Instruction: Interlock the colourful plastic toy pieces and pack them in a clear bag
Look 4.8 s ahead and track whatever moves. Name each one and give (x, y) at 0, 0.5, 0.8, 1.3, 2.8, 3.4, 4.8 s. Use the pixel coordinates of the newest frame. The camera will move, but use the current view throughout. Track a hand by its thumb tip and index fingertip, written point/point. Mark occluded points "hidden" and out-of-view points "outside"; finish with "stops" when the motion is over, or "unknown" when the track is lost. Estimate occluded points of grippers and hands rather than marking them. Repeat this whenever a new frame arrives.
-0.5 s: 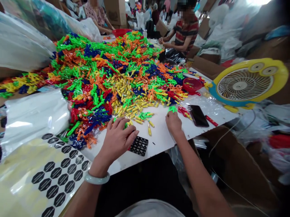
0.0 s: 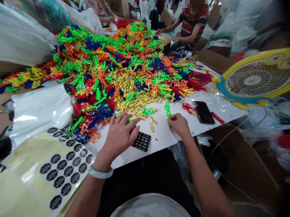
green plastic toy figure: (168, 110) (143, 120) (144, 120) (141, 122) hidden hidden hidden
red plastic toy figure: (188, 108) (188, 108) (188, 108) (188, 108) (188, 108) (188, 108) (142, 128)
left hand: (137, 127)/(140, 120) (137, 127)/(141, 117) (137, 127)/(140, 117) (137, 127)/(141, 116) (147, 136)/(144, 119) (140, 129)/(143, 121) (143, 130)/(144, 121)
right hand: (167, 120)/(170, 119) (135, 132)/(136, 132) (137, 131)/(135, 133) (136, 132)/(135, 129) unknown

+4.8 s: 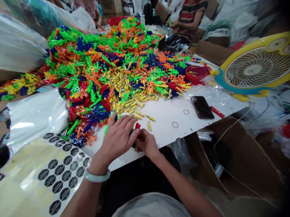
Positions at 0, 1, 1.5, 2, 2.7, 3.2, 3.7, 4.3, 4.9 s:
red plastic toy figure: (138, 128) (138, 135) hidden hidden hidden hidden hidden hidden hidden
red plastic toy figure: hidden hidden (174, 86) (162, 99) (144, 122) (136, 123) hidden hidden hidden
blue plastic toy figure: hidden hidden hidden hidden (170, 92) (170, 92) (170, 92) (162, 96) (158, 106)
right hand: (133, 138)/(136, 138) (134, 138)/(137, 139) (153, 116)/(150, 116) unknown

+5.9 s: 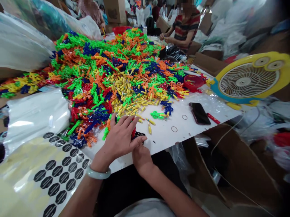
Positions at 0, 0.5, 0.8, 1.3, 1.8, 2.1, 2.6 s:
green plastic toy figure: (157, 115) (157, 114) (146, 122) (146, 129) (138, 137) hidden hidden
left hand: (145, 136)/(141, 119) (144, 129)/(142, 119) (141, 128)/(142, 119) stops

